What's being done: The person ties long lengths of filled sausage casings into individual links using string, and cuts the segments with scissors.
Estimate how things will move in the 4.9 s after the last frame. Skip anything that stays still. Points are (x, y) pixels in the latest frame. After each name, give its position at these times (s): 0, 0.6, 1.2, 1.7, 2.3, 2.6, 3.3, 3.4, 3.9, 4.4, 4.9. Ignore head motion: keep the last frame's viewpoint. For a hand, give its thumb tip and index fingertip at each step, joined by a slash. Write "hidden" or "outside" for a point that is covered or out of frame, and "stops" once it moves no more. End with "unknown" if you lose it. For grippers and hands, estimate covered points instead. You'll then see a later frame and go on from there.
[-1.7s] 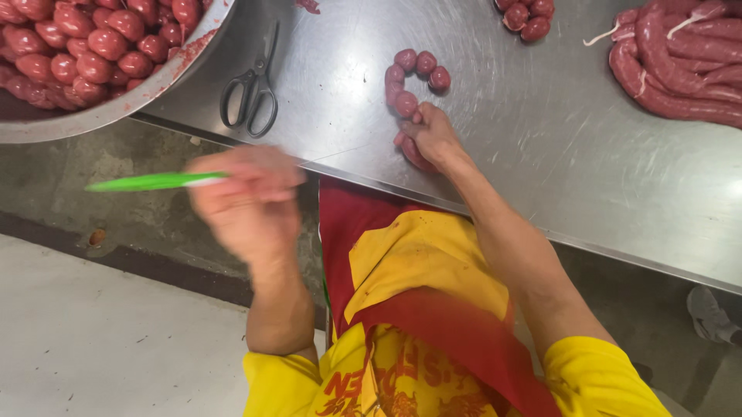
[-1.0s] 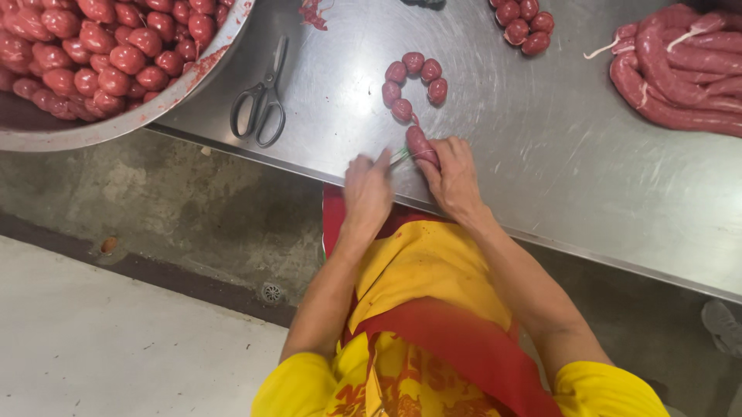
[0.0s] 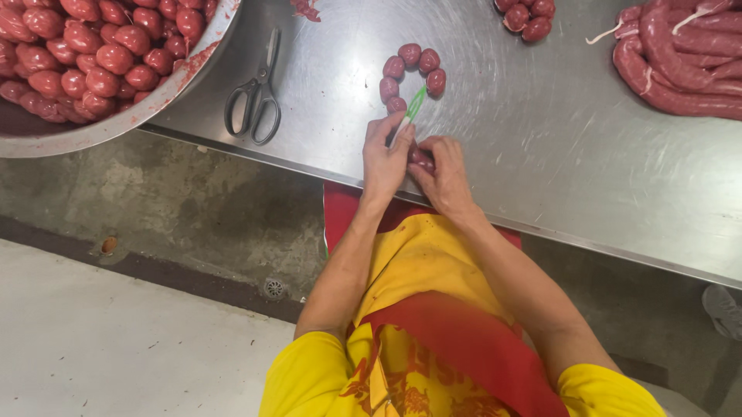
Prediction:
green and white string needle: (407, 117) (423, 209) (404, 160) (376, 152) (418, 215) (401, 169) (523, 278) (579, 303) (291, 231) (420, 139) (436, 215)
short chain of tied sausage links: (390, 89) (393, 88) (392, 95) (399, 84) (394, 93) (381, 96) (386, 93) (388, 95) (401, 96) (395, 105) (406, 95)
left hand: (406, 130)/(402, 115) (419, 224)/(425, 215) (399, 174)/(407, 154) (388, 154)/(393, 152) (414, 228)/(416, 224) (394, 191)/(403, 188) (504, 287)/(519, 279) (528, 296)/(543, 287) (299, 248)/(304, 238) (401, 155)/(405, 126) (436, 205)/(450, 189)
right hand: (412, 168)/(420, 146) (406, 164)/(422, 157) (411, 148)/(414, 145) (510, 141)/(513, 117) (442, 165)/(444, 149) (435, 173)/(433, 153) (427, 161)/(434, 153) (433, 156)/(441, 152) (441, 154)/(439, 162) (435, 159)/(439, 153) (432, 156)/(430, 158)

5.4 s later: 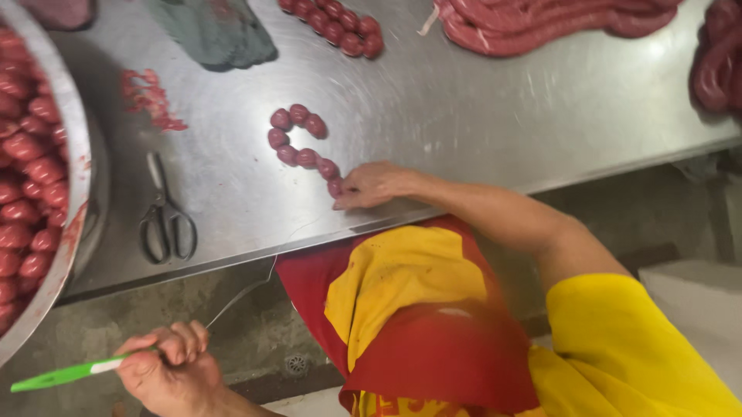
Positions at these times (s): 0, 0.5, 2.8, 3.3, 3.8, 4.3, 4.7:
green and white string needle: (93, 368) (184, 293) (228, 204) (229, 190) (218, 193) (219, 195) (225, 203)
short chain of tied sausage links: (288, 154) (270, 140) stops
long filled sausage casing: hidden hidden (551, 9) (553, 41) (556, 72) (422, 207) (597, 181)
left hand: (137, 367)/(156, 350) (205, 290)/(217, 289) (233, 206)/(228, 206) (232, 197)/(225, 196) (222, 197)/(214, 196) (226, 202)/(226, 202) (230, 210)/(227, 206)
right hand: (338, 208)/(356, 202) (451, 133)/(459, 130) outside unknown

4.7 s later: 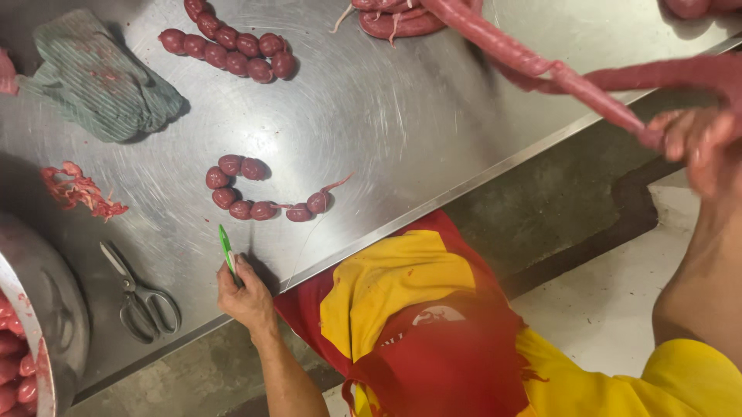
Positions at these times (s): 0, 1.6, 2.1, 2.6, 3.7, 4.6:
green and white string needle: (230, 257) (219, 243) (216, 240) (220, 244) (202, 234) (202, 234)
long filled sausage casing: (614, 110) hidden hidden (497, 128) (465, 81) (511, 201)
left hand: (238, 260)/(235, 255) (222, 253)/(219, 250) (219, 251)/(216, 249) (226, 246)/(222, 245) (261, 214)/(237, 204) (269, 85)/(280, 89)

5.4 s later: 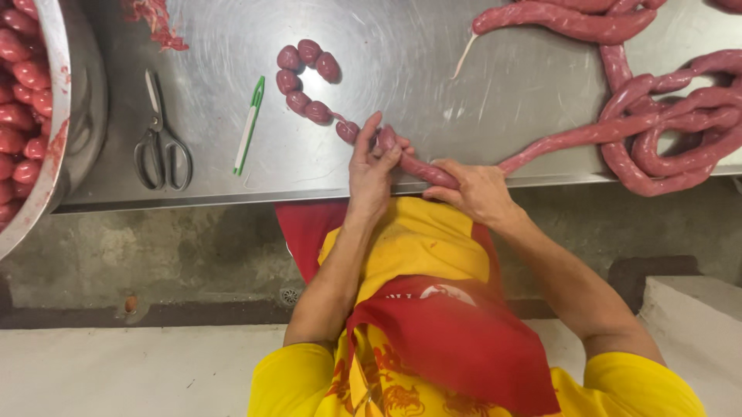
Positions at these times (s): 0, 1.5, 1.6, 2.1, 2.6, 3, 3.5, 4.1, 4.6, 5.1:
green and white string needle: (249, 125) (203, 192) (294, 232) (273, 189) (218, 220) outside (125, 173) (286, 210) (258, 215) (70, 218)
short chain of tied sausage links: (298, 102) (298, 102) (298, 102) (298, 102) (298, 102) (272, 110) (159, 166) (269, 110) (283, 119) (298, 117)
long filled sausage casing: (556, 141) (550, 135) (550, 147) (555, 139) (608, 150) (564, 155) (505, 188) (563, 153) (519, 153) (530, 151)
left hand: (398, 149)/(380, 117) (265, 199)/(263, 180) (347, 239)/(351, 213) (332, 179)/(344, 170) (284, 198)/(291, 190) (67, 298)/(75, 279) (208, 136)/(232, 135) (337, 197)/(350, 196) (319, 206)/(328, 203) (192, 178)/(204, 176)
right hand: (427, 199)/(436, 165) (448, 166)/(442, 151) (440, 165)/(426, 139) (402, 110)/(408, 100) (434, 141)/(446, 138) (373, 138)/(378, 133) (326, 189)/(319, 188) (383, 147)/(392, 134) (419, 120)/(431, 119) (440, 115)/(436, 120)

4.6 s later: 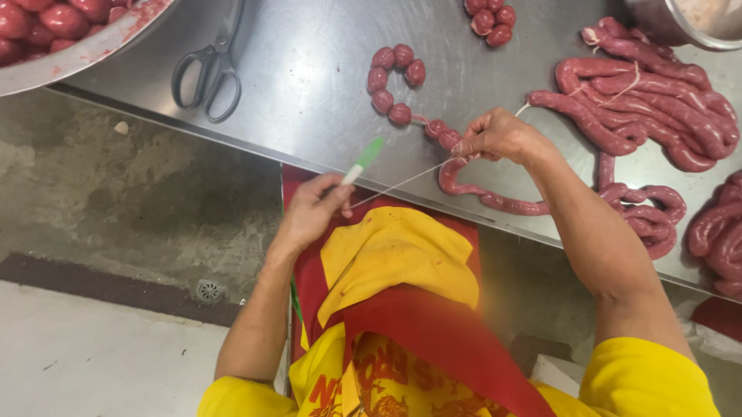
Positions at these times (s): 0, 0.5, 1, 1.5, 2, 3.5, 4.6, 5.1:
green and white string needle: (354, 174) (252, 91) (169, 32) (455, 222) (444, 138) (433, 166) (166, 97) (292, 125)
short chain of tied sausage links: (383, 101) (405, 104) (412, 111) (392, 113) (404, 112) (391, 114) (376, 99) (402, 21)
long filled sausage casing: (522, 207) (531, 209) (585, 226) (513, 213) (578, 217) (572, 218) (542, 212) (544, 207)
left hand: (352, 193)/(358, 194) (265, 114)/(272, 118) (215, 65)/(251, 81) (445, 248)/(459, 249) (419, 147)/(429, 129) (416, 173)/(421, 160) (171, 112)/(204, 132) (305, 129)/(305, 129)
right hand: (454, 154)/(463, 157) (475, 156)/(468, 159) (462, 153)/(459, 149) (471, 129)/(468, 138) (475, 153)/(468, 143) (468, 137)/(464, 140) (403, 153)/(397, 160) (433, 188)/(443, 166)

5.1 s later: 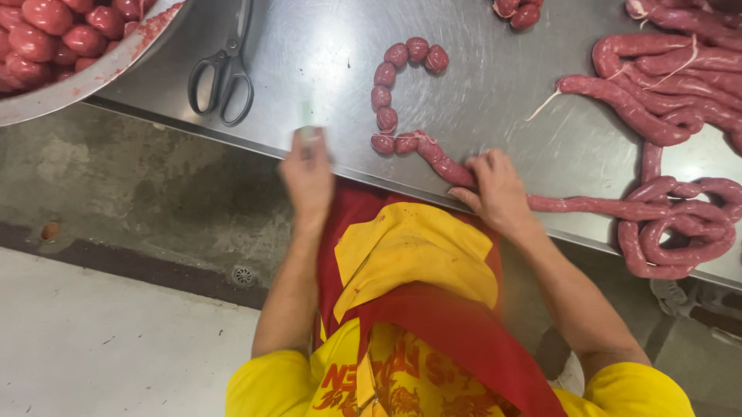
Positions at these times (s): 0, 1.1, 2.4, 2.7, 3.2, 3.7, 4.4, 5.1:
green and white string needle: (307, 130) (288, 92) (288, 92) (288, 92) (288, 92) (453, 111) (310, 156) (630, 118)
long filled sausage casing: (580, 204) (571, 206) (546, 187) (511, 154) (532, 161) (593, 170) (574, 177) (599, 175)
left hand: (319, 134)/(320, 133) (449, 104)/(456, 93) (560, 138)/(566, 120) (580, 182)/(582, 143) (416, 88)/(410, 63) (427, 142)/(439, 116) (295, 174)/(292, 163) (582, 138)/(579, 132)
right hand: (455, 185)/(465, 162) (429, 154)/(442, 141) (547, 206)/(565, 203) (561, 190)/(573, 196) (583, 195)/(602, 194) (434, 144)/(429, 88) (434, 115)/(447, 91) (417, 146)/(430, 105)

